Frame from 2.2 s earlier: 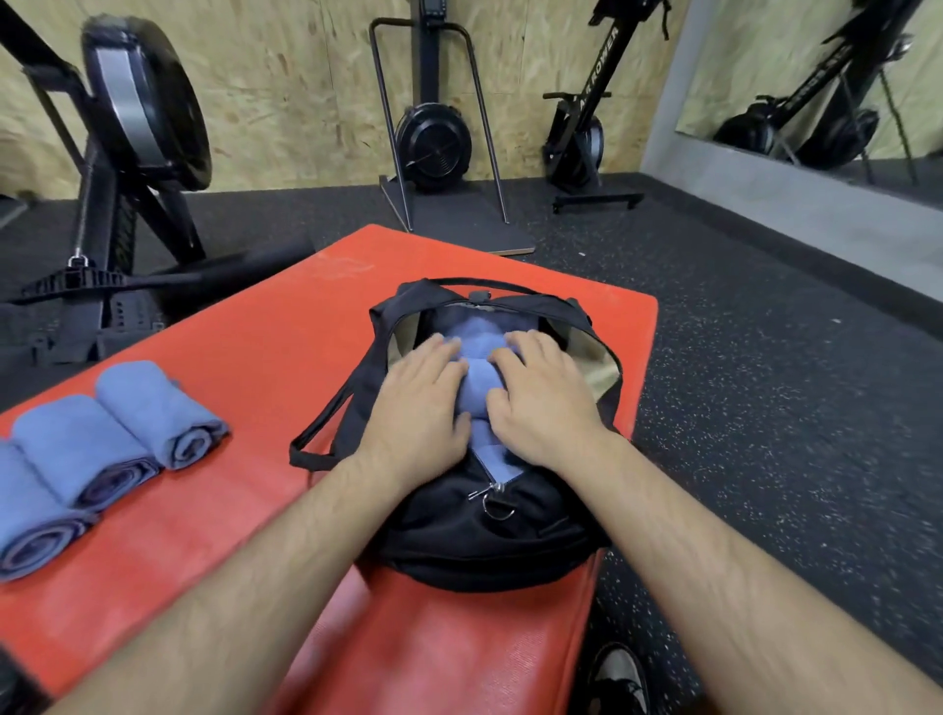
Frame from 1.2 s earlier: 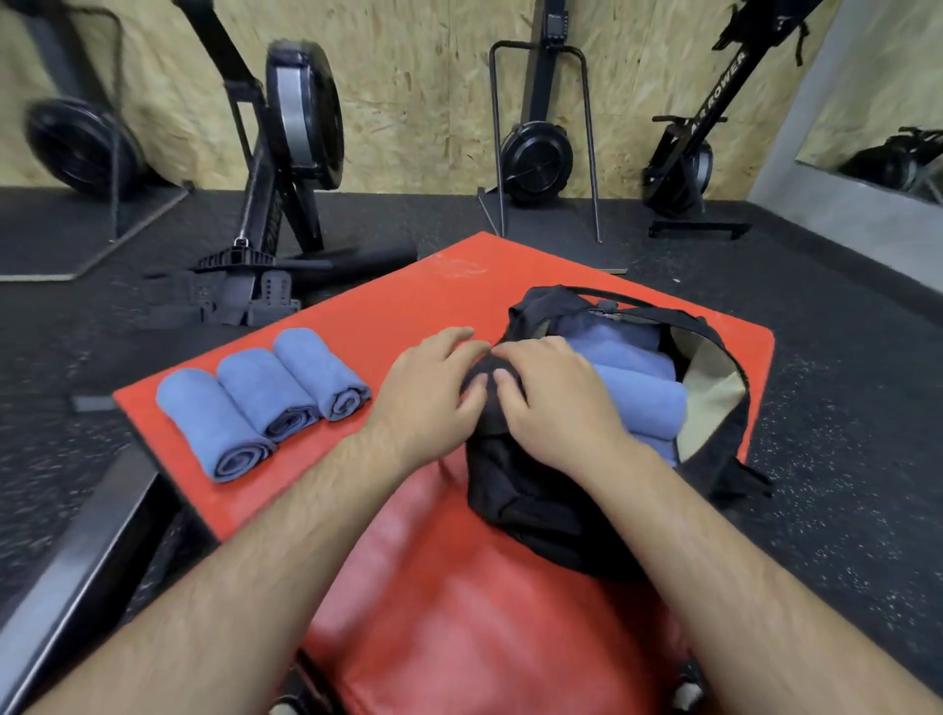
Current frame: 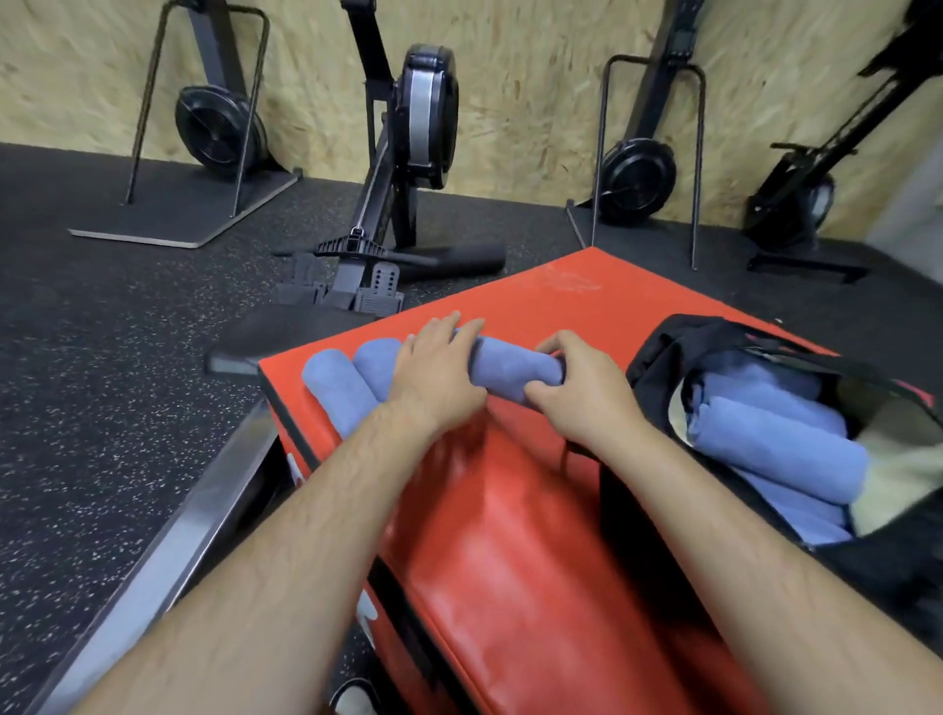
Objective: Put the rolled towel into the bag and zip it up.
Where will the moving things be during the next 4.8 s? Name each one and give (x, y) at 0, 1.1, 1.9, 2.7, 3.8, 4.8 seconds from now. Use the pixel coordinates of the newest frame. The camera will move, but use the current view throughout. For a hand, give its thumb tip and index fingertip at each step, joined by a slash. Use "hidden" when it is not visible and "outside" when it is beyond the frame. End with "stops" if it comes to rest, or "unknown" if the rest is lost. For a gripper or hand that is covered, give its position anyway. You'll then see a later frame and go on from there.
rolled blue towel: (501, 366) (809, 478) (782, 471) (761, 458) stops
rolled blue towel: (380, 364) (380, 364) (380, 364) (380, 364) (404, 373) (681, 446)
left hand: (476, 389)/(478, 321) (787, 475)/(776, 433) (759, 464)/(748, 428) (754, 448)/(751, 409) (401, 396)/(397, 385) (642, 488)/(642, 418)
right hand: (535, 392)/(540, 365) (893, 524)/(886, 465) (854, 506)/(878, 477) (772, 467)/(786, 418) (425, 402)/(422, 371) (759, 474)/(748, 414)

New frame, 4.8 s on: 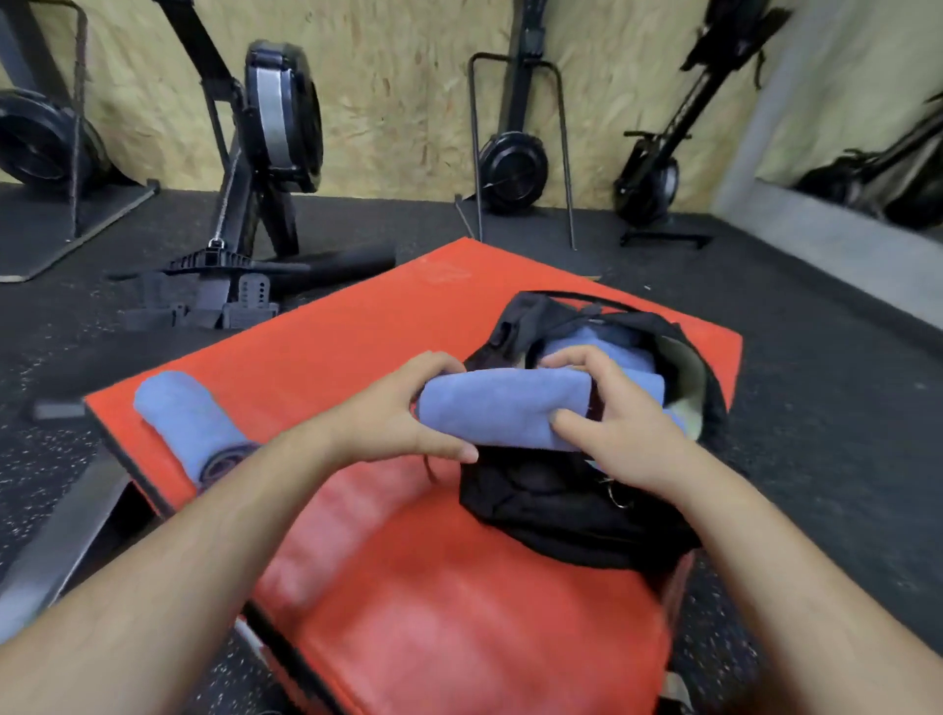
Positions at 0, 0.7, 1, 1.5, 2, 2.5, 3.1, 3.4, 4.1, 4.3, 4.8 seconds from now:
rolled blue towel: (505, 408) (652, 460) (645, 455) (642, 446) (673, 455) stops
rolled blue towel: (192, 427) (192, 427) (192, 427) (192, 427) (192, 427) (192, 427) (192, 427) (198, 408) (407, 374) (493, 356) (600, 390)
left hand: (471, 453)/(468, 390) (616, 471)/(601, 426) (608, 462)/(591, 430) (587, 457)/(585, 414) (600, 439)/(585, 396) (555, 404)/(556, 377) (214, 407)/(221, 399) (157, 467)/(176, 434) (378, 425)/(344, 370) (464, 397)/(446, 347) (572, 406)/(566, 357)
right hand: (563, 421)/(544, 370) (658, 490)/(657, 434) (647, 477)/(652, 437) (637, 471)/(656, 434) (619, 439)/(617, 403) (579, 416)/(570, 385) (255, 440)/(262, 406) (183, 457)/(209, 420) (455, 398)/(428, 347) (555, 382)/(539, 327) (668, 414)/(657, 379)

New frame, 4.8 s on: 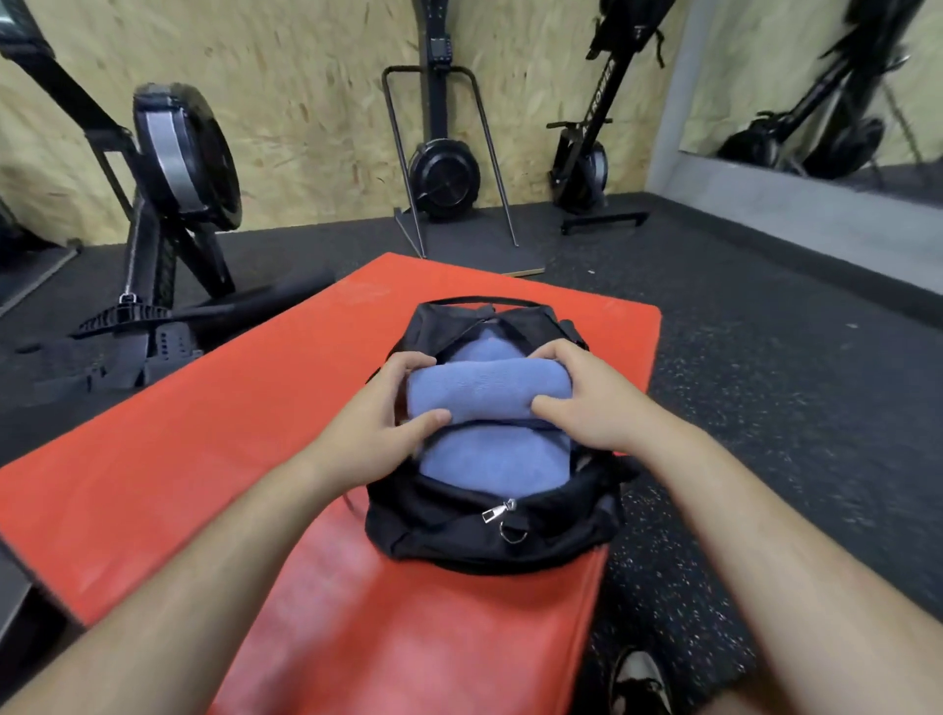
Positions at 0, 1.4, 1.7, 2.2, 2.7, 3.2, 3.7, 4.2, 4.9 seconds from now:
rolled blue towel: (489, 391) (498, 386) (509, 386) (512, 383) (485, 382) stops
left hand: (446, 415)/(435, 367) (509, 390)/(514, 367) (526, 390)/(535, 363) (529, 388)/(537, 361) (502, 381)/(494, 343) (406, 394)/(385, 400) (406, 333)/(395, 357) (477, 285)/(485, 310) (493, 402)/(482, 356)
right hand: (539, 406)/(529, 373) (548, 374)/(535, 355) (583, 380)/(605, 385) (601, 350)/(583, 348) (526, 374)/(534, 338) (496, 383)/(501, 343) (500, 379)/(497, 345) (500, 381)/(499, 346) (516, 407)/(510, 359)

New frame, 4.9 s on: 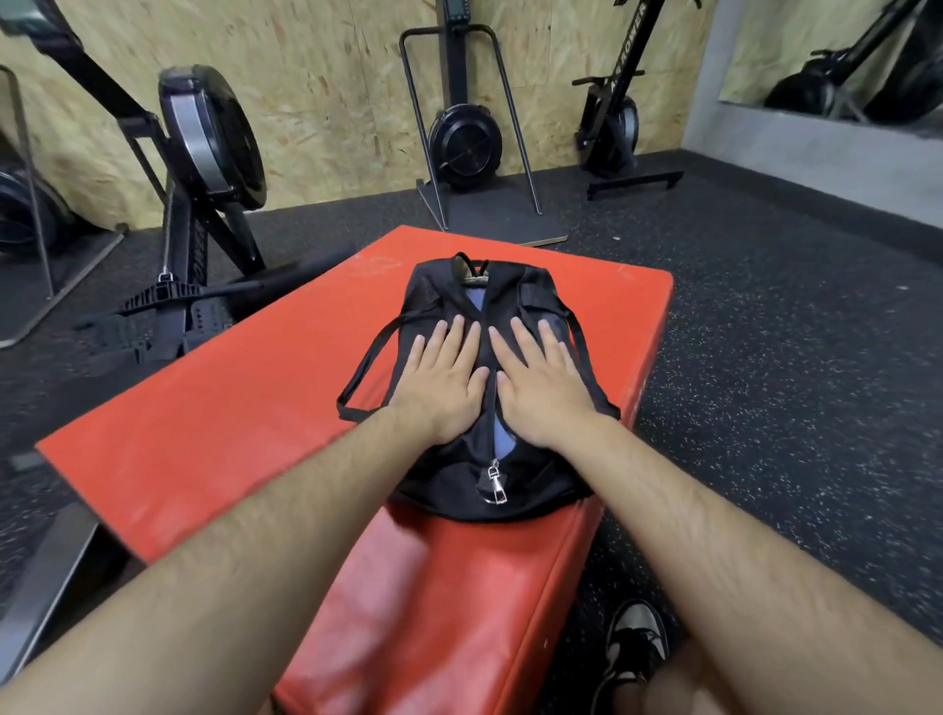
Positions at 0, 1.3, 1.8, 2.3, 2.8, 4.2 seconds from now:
black duffel bag: (489, 389) (489, 389) (472, 392) (453, 401) (382, 399) (334, 429)
left hand: (480, 366)/(471, 322) (469, 490)/(479, 433) (480, 482)/(459, 477) (346, 456)/(328, 458) (114, 434)/(152, 411) (383, 334)/(396, 330)
right hand: (502, 371)/(498, 325) (478, 508)/(483, 494) (476, 462)/(482, 473) (336, 443)/(341, 457) (119, 406)/(129, 417) (392, 325)/(400, 333)

